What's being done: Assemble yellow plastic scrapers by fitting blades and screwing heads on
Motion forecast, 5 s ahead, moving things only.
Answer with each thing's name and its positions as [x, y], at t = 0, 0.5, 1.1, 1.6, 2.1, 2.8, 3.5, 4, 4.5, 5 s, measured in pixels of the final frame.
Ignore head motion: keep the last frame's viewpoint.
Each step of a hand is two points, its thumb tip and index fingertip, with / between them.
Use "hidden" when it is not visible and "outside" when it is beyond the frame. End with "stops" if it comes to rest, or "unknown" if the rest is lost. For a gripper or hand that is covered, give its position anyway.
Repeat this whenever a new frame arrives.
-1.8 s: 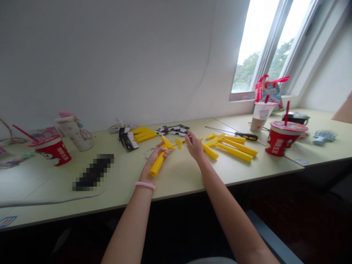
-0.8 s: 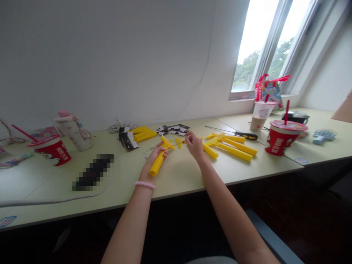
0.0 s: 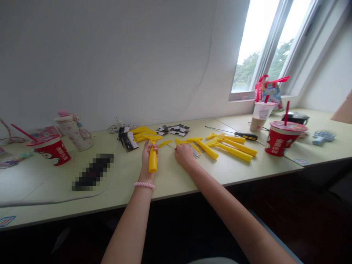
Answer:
yellow plastic scraper: [153, 154] [152, 156] [155, 156] [159, 158] [162, 161] [162, 162] [160, 159] stops
small screwdriver: [174, 149] [179, 152] [179, 152] [179, 152] [179, 152] [179, 152] [179, 152] [180, 147] [181, 134] [179, 137]
left hand: [154, 144]/[148, 137] [153, 145]/[150, 138] [158, 145]/[155, 136] [166, 149]/[166, 138] [171, 153]/[173, 141] [171, 153]/[174, 141] [167, 150]/[168, 139] [162, 148]/[160, 138] [163, 149]/[163, 140] [164, 150]/[163, 140]
right hand: [177, 150]/[176, 151] [157, 147]/[157, 147] [165, 150]/[164, 149] [177, 140]/[178, 140] [174, 141]/[175, 141] [173, 141]/[175, 142] [175, 140]/[174, 140] [179, 146]/[181, 149] [185, 134]/[184, 133] [184, 135]/[182, 134]

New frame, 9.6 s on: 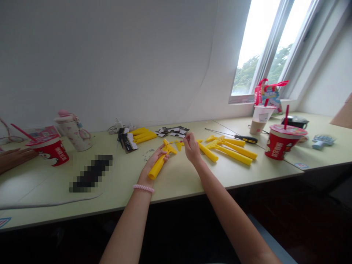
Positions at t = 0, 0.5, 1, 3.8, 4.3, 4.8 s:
small screwdriver: [180, 141] [180, 141] [180, 141] [175, 151] stops
left hand: [167, 153]/[166, 142] [167, 153]/[166, 142] [166, 153]/[166, 141] [159, 150]/[156, 142] stops
right hand: [185, 138]/[185, 139] [184, 138]/[184, 140] [183, 138]/[183, 140] [175, 136]/[177, 136] [176, 134]/[179, 135] unknown

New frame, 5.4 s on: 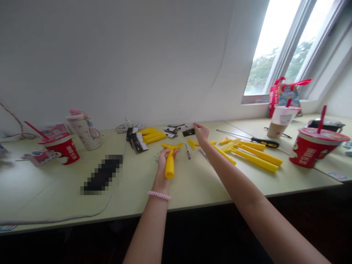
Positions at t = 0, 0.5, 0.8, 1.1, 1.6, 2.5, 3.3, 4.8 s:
yellow plastic scraper: [170, 161] [176, 157] [176, 154] [179, 151] [185, 155] [209, 169] [153, 139] [156, 139]
yellow plastic scraper: [222, 154] [222, 154] [222, 154] [222, 154] [222, 154] [222, 154] [222, 154] [227, 146]
black and white packaging card: [189, 133] [198, 140] [206, 164] [196, 158] [195, 157] [191, 153] [139, 143] [140, 138]
left hand: [171, 150]/[170, 144] [174, 147]/[174, 143] [170, 146]/[171, 141] [175, 145]/[173, 142] [181, 147]/[176, 143] [192, 157]/[188, 144] [142, 147]/[139, 142] [151, 150]/[152, 143]
right hand: [195, 125]/[193, 123] [212, 143]/[215, 139] [216, 154]/[213, 144] [209, 155]/[206, 154] [207, 156]/[204, 156] [206, 158]/[203, 141] [218, 154]/[211, 150] [223, 151]/[221, 145]

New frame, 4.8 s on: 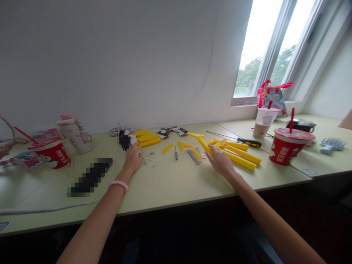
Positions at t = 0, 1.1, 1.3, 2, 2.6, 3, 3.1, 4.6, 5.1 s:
yellow plastic scraper: [206, 147] [144, 164] [156, 167] [166, 174] [167, 175] [168, 175] [167, 175] [168, 176] [169, 179]
small screwdriver: [176, 155] [176, 150] [176, 149] [186, 153] stops
metal scraper blade: [194, 157] [194, 157] [194, 157] [194, 157] [194, 153] [194, 153] [194, 153] [189, 151] [190, 151]
left hand: [140, 153]/[142, 147] [143, 149]/[146, 147] [151, 148]/[155, 150] [169, 151]/[170, 154] [172, 152]/[172, 157] [172, 152]/[172, 158] [172, 152]/[172, 158] [173, 154]/[173, 158] [177, 156]/[177, 160]
right hand: [207, 152]/[206, 146] [172, 157]/[167, 154] [180, 153]/[176, 152] [194, 157]/[194, 155] [199, 155]/[198, 154] [199, 155]/[197, 156] [199, 155]/[198, 156] [189, 151]/[186, 150] [187, 148]/[187, 148]

